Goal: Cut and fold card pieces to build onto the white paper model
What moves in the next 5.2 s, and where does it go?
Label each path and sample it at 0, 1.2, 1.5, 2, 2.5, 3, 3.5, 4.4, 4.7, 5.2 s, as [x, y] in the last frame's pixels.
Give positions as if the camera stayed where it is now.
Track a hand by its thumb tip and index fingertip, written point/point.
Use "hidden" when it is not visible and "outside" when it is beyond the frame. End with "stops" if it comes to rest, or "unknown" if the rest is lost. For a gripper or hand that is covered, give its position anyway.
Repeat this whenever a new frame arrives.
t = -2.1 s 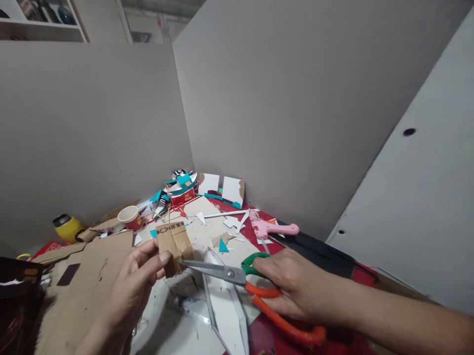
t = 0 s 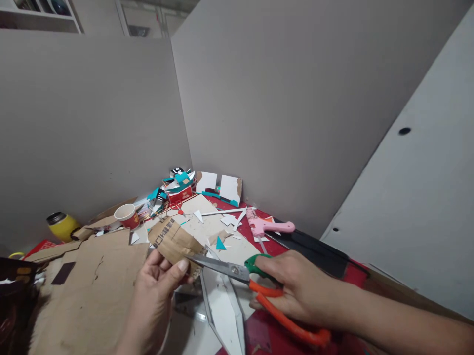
scissors with orange and green handles: [244, 274] [245, 272] [245, 273] [245, 275] [254, 264] [247, 268] [251, 260] [249, 240] [200, 242] [201, 260]
small brown printed cardboard piece: [176, 244] [174, 251] [172, 251] [170, 251] [186, 263] [185, 273] [185, 260] [175, 255] [183, 256] [194, 254]
left hand: [188, 258]/[179, 251] [182, 258]/[180, 250] [180, 254]/[173, 237] [180, 257]/[172, 246] [178, 274]/[173, 247] [189, 286]/[187, 288] [190, 266]/[185, 274] [175, 255]/[173, 258] [190, 264]/[192, 269] [195, 274]/[202, 273]
right hand: [250, 297]/[273, 290] [254, 288]/[272, 286] [252, 294]/[268, 286] [254, 302]/[277, 292] [265, 271]/[281, 260] [259, 276]/[274, 263] [265, 274]/[286, 266] [242, 259]/[263, 255] [197, 265]/[201, 254] [207, 273]/[210, 265]

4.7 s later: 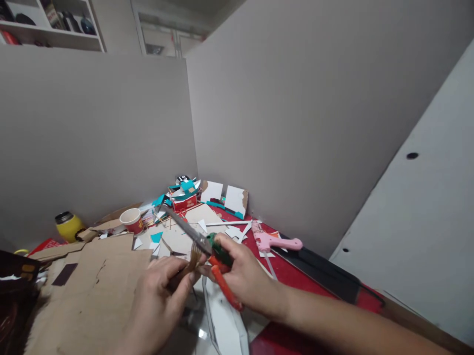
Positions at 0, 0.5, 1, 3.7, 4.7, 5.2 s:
scissors with orange and green handles: [207, 251] [208, 270] [239, 248] [204, 294] [211, 284] [209, 278]
small brown printed cardboard piece: [190, 264] [200, 263] [175, 254] [157, 237] [158, 231] [160, 228]
left hand: [196, 273]/[198, 279] [201, 284]/[207, 284] [181, 265]/[178, 280] [144, 241]/[140, 251] [153, 244]/[146, 240] [154, 242]/[143, 238]
right hand: [204, 275]/[209, 263] [213, 284]/[217, 276] [218, 268]/[224, 262] [204, 332]/[218, 332] [207, 306]/[222, 302] [206, 301]/[222, 296]

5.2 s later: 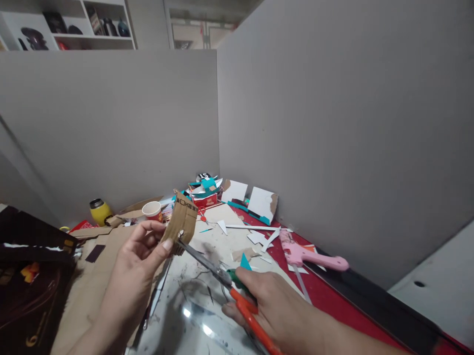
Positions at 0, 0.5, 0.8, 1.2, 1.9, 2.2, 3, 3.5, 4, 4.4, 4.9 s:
scissors with orange and green handles: [228, 282] [227, 283] [229, 282] [229, 277] [225, 273] [225, 272] [230, 274] [229, 277] [233, 275] [233, 279] [234, 270]
small brown printed cardboard piece: [181, 223] [182, 224] [181, 227] [180, 223] [179, 220] [180, 218] [180, 221] [175, 227] [178, 224] [170, 241] [168, 225]
left hand: [175, 237]/[164, 231] [179, 238]/[170, 232] [178, 237]/[166, 219] [177, 236]/[164, 217] [175, 237]/[171, 222] [177, 241]/[173, 224] [180, 242]/[176, 224] [169, 244]/[171, 233] [176, 243]/[172, 233] [169, 249]/[172, 249] [175, 245]/[178, 236]
right hand: [225, 305]/[243, 304] [223, 303]/[240, 296] [223, 307]/[245, 300] [225, 302]/[246, 294] [224, 306]/[240, 284] [224, 303]/[239, 281] [225, 301]/[246, 289] [228, 301]/[248, 292] [235, 299]/[252, 292] [233, 305]/[256, 295] [240, 297]/[257, 287]

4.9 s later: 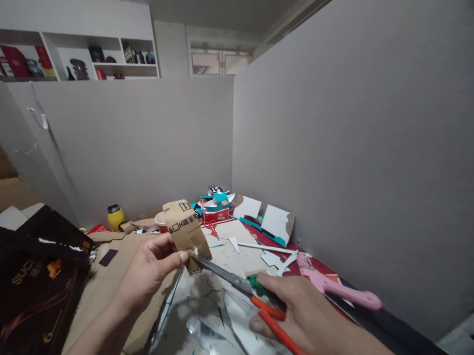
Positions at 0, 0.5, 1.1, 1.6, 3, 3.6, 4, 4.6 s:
small brown printed cardboard piece: [187, 235] [186, 244] [191, 238] [193, 239] [187, 241] [182, 243] stops
left hand: [192, 254]/[195, 246] [191, 262]/[190, 250] [198, 257]/[197, 247] [203, 253]/[191, 231] [193, 246]/[191, 233] [195, 251]/[181, 227] [200, 256]/[184, 231] [197, 253]/[181, 226]
right hand: [255, 321]/[274, 312] [253, 320]/[262, 308] [246, 325]/[269, 314] [243, 324]/[267, 313] [253, 327]/[284, 313] [254, 323]/[283, 308] [248, 320]/[272, 307] [244, 325]/[269, 311]

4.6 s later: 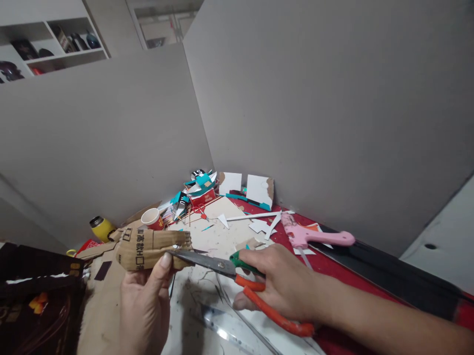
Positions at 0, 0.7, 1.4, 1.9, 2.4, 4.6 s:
scissors with orange and green handles: [233, 270] [237, 276] [241, 286] [241, 285] [233, 288] [245, 239]
small brown printed cardboard piece: [153, 249] [156, 245] [157, 243] [151, 244] [159, 245] [169, 260]
left hand: [170, 254]/[151, 230] [166, 251]/[159, 229] [152, 247]/[156, 237] [153, 250]/[159, 232] [160, 249]/[169, 253] [165, 272]/[178, 252]
right hand: [231, 306]/[255, 283] [235, 311]/[263, 292] [259, 320]/[266, 317] [253, 318]/[262, 317] [244, 310]/[262, 318] [247, 283]/[255, 288]

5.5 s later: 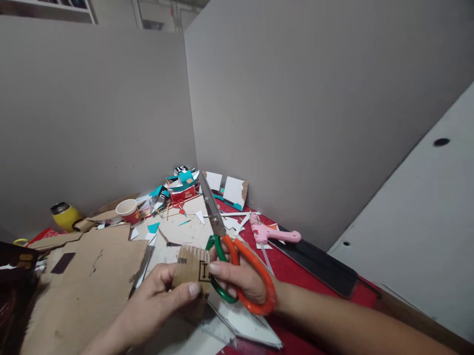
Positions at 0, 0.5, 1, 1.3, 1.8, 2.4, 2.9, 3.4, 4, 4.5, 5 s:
scissors with orange and green handles: [220, 233] [213, 233] [220, 232] [226, 234] [221, 239] [253, 237] [229, 241] [230, 249] [242, 264] [217, 259] [225, 244]
small brown printed cardboard piece: [193, 274] [193, 274] [201, 280] [200, 275] [206, 305] [200, 253] [153, 229] [165, 242] [193, 262] [196, 269] [199, 271]
left hand: [200, 287]/[201, 304] [199, 284]/[200, 284] [198, 296]/[191, 244] [171, 277]/[189, 246] [185, 297]/[202, 265] [185, 272]/[183, 263] [156, 245]/[158, 232] [162, 252]/[160, 245] [196, 281]/[193, 248] [193, 284]/[195, 252] [183, 283]/[197, 265]
right hand: [207, 264]/[210, 271] [209, 264]/[218, 280] [209, 262]/[214, 285] [212, 268]/[209, 286] [210, 277]/[206, 285] [224, 265]/[222, 260] [211, 268]/[214, 271] [208, 282]/[215, 270] [210, 284]/[206, 253] [200, 301]/[193, 263] [211, 289]/[202, 254]

